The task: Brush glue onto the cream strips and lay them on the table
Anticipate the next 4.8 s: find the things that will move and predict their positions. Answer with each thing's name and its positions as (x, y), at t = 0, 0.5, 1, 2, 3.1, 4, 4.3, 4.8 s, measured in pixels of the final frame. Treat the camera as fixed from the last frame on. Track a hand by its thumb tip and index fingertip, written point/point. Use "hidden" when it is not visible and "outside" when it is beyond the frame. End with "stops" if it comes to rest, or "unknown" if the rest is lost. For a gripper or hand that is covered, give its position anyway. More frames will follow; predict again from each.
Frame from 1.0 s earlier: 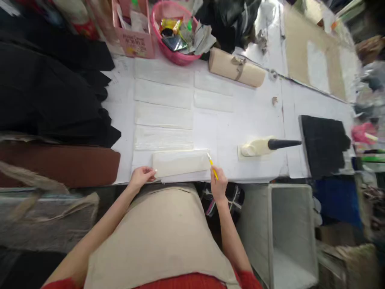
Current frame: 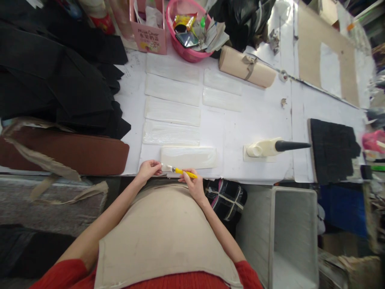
yellow-handled glue brush: (180, 171) (188, 170) (178, 171) (215, 172) (223, 170) (263, 159) (262, 162) (266, 164)
right hand: (184, 172)/(182, 171) (190, 171)/(189, 170) (183, 170)/(182, 172) (215, 175)/(212, 173) (223, 173)/(222, 172) (262, 156)/(260, 156) (261, 162)/(259, 160) (270, 163)/(268, 164)

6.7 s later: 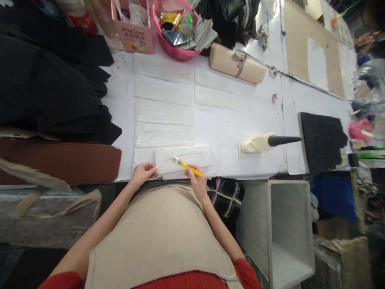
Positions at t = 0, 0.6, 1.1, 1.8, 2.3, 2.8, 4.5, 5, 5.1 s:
yellow-handled glue brush: (187, 167) (217, 164) (202, 173) (246, 171) (249, 169) (248, 163) (259, 160) (231, 155) (220, 151)
cream strip: (183, 160) (183, 160) (183, 161) (219, 128) (221, 116) (217, 116) stops
left hand: (160, 168)/(155, 169) (161, 168)/(156, 169) (161, 169)/(155, 170) (228, 130)/(218, 129) (216, 114)/(211, 115) (207, 112)/(203, 110) (161, 163)/(155, 166) stops
right hand: (191, 169)/(188, 166) (217, 167)/(215, 165) (205, 175)/(202, 173) (248, 173)/(246, 171) (250, 171)/(248, 169) (249, 166)/(247, 164) (262, 160)/(261, 161) (236, 162)/(235, 160) (225, 156)/(224, 155)

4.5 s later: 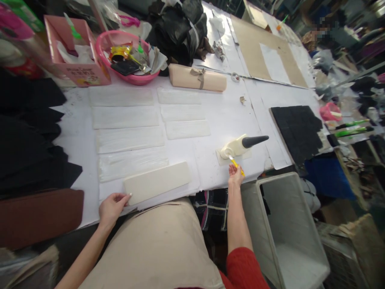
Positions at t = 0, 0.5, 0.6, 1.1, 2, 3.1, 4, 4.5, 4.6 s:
yellow-handled glue brush: (236, 165) (207, 166) (194, 164) (192, 165) (188, 167) (137, 189) (149, 184) (189, 175) (191, 175)
right hand: (239, 164)/(238, 165) (212, 172)/(211, 170) (200, 169)/(199, 167) (197, 170)/(196, 169) (195, 172)/(195, 170) (140, 188)/(141, 186) (151, 183)/(153, 181) (190, 174)/(191, 172) (193, 174)/(194, 172)

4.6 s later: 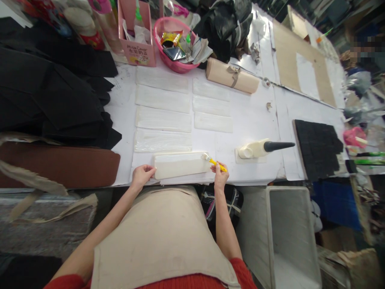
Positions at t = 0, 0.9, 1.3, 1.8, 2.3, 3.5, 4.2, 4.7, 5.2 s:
yellow-handled glue brush: (215, 164) (171, 179) (192, 176) (188, 176) (216, 175) (164, 174) (179, 174) (177, 169) (214, 170)
right hand: (218, 163)/(217, 162) (175, 180)/(172, 178) (194, 176)/(193, 175) (190, 176)/(189, 173) (219, 175)/(217, 174) (163, 178)/(161, 176) (182, 176)/(181, 175) (181, 171)/(178, 169) (216, 171)/(215, 170)

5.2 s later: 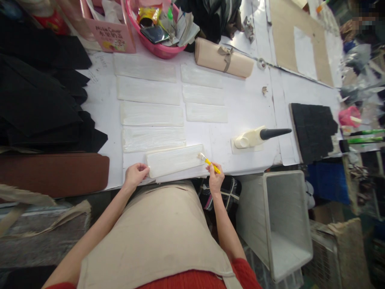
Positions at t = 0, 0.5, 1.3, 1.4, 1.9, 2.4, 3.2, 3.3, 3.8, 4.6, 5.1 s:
yellow-handled glue brush: (210, 164) (208, 165) (201, 171) (193, 173) (211, 163) (222, 166) (253, 163) (254, 165) (250, 168) (256, 158) (250, 150)
cream strip: (176, 161) (176, 161) (176, 161) (176, 161) (176, 160) (179, 162) (229, 131) (229, 127) (214, 135) stops
left hand: (150, 168)/(147, 170) (149, 169)/(148, 170) (149, 169)/(147, 170) (150, 169)/(148, 170) (150, 168)/(148, 170) (156, 169)/(149, 170) (236, 130)/(227, 130) (231, 127)/(223, 127) (203, 137)/(197, 137) (195, 136)/(192, 136) (160, 165)/(153, 166)
right hand: (212, 165)/(211, 163) (208, 169)/(205, 166) (201, 175)/(198, 171) (194, 177)/(191, 174) (214, 165)/(211, 164) (224, 169)/(221, 166) (256, 166)/(251, 163) (257, 167)/(253, 165) (253, 170)/(248, 168) (258, 159)/(254, 157) (249, 149)/(246, 147)

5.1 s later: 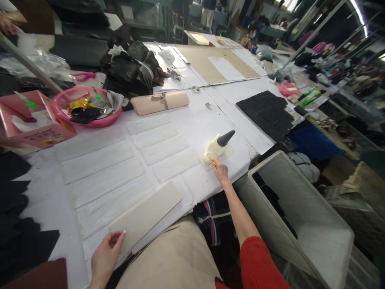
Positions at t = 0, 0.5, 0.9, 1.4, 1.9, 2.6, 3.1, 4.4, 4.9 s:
yellow-handled glue brush: (214, 163) (217, 167) (220, 168) (169, 198) (119, 230) (167, 200) (118, 243) (164, 215) (153, 225)
left hand: (125, 232)/(120, 237) (122, 241)/(115, 247) (120, 241)/(117, 248) (118, 242)/(117, 246) (117, 243)/(116, 248) stops
right hand: (212, 162)/(210, 161) (216, 167)/(215, 165) (222, 165)/(223, 167) (171, 200)/(173, 196) (119, 232)/(123, 226) (166, 200)/(171, 197) (119, 248)/(112, 248) (164, 215)/(167, 212) (155, 228)/(156, 223)

